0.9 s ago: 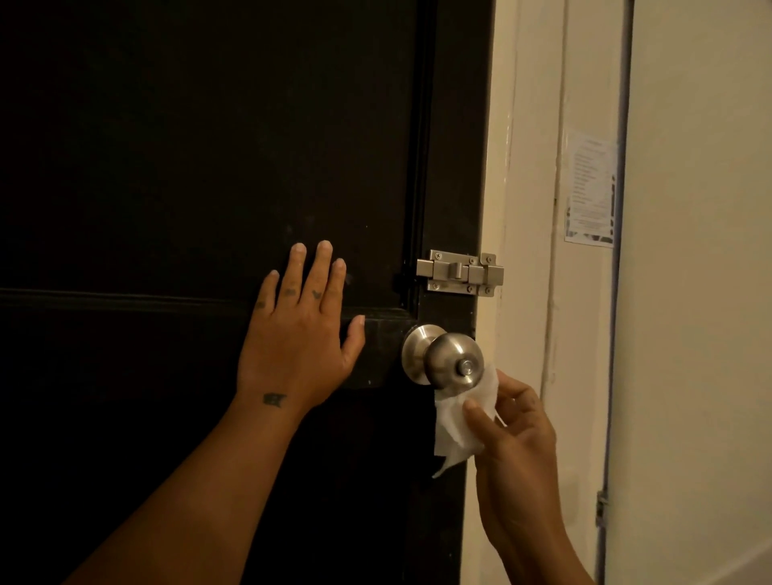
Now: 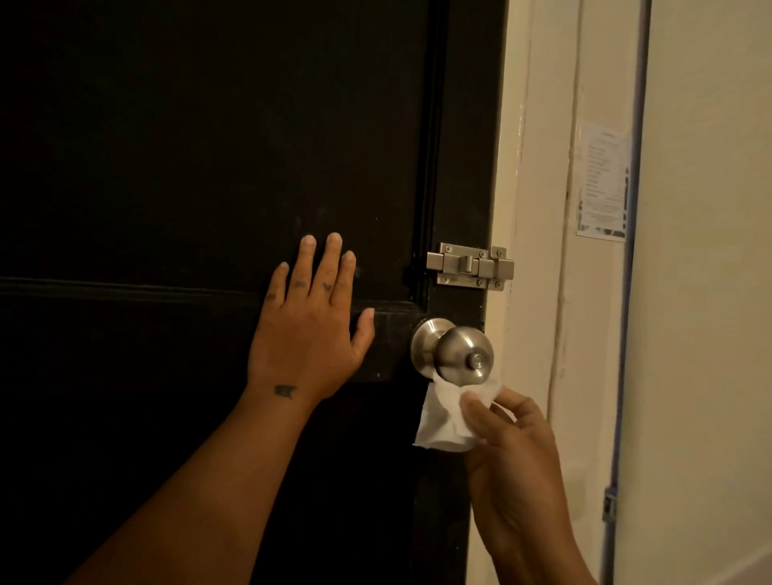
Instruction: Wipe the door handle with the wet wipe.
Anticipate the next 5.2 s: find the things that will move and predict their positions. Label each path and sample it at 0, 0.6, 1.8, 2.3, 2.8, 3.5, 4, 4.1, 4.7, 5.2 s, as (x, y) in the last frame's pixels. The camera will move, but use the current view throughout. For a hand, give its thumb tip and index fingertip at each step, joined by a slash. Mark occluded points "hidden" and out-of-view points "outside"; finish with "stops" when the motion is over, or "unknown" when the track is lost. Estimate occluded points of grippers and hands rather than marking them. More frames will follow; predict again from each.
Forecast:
white wet wipe: (450, 414) (472, 410) (452, 365) (450, 350) (456, 335) (472, 324) (509, 343) (505, 333) (483, 390) (490, 370)
right hand: (463, 395)/(474, 377) (492, 392)/(509, 377) (446, 346)/(448, 317) (442, 322)/(444, 308) (447, 298)/(452, 298) (474, 289)/(460, 283) (498, 313)/(488, 315) (506, 303)/(493, 300) (493, 346)/(474, 345) (490, 363)/(485, 353)

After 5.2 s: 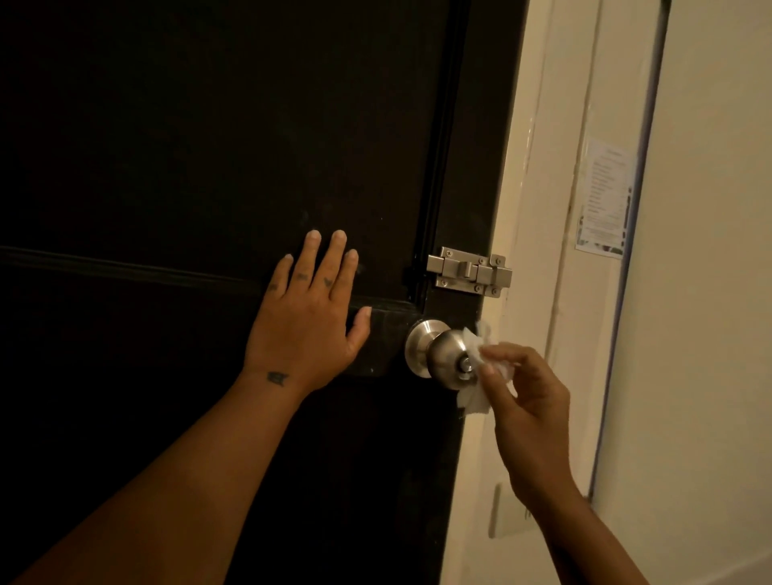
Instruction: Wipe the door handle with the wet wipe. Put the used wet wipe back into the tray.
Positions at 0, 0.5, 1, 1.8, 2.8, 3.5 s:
white wet wipe: (478, 372) (497, 432) outside outside outside outside
left hand: (363, 305)/(339, 255) (355, 307)/(337, 251) outside outside outside outside
right hand: (478, 365)/(474, 355) (497, 418)/(493, 417) outside outside outside outside

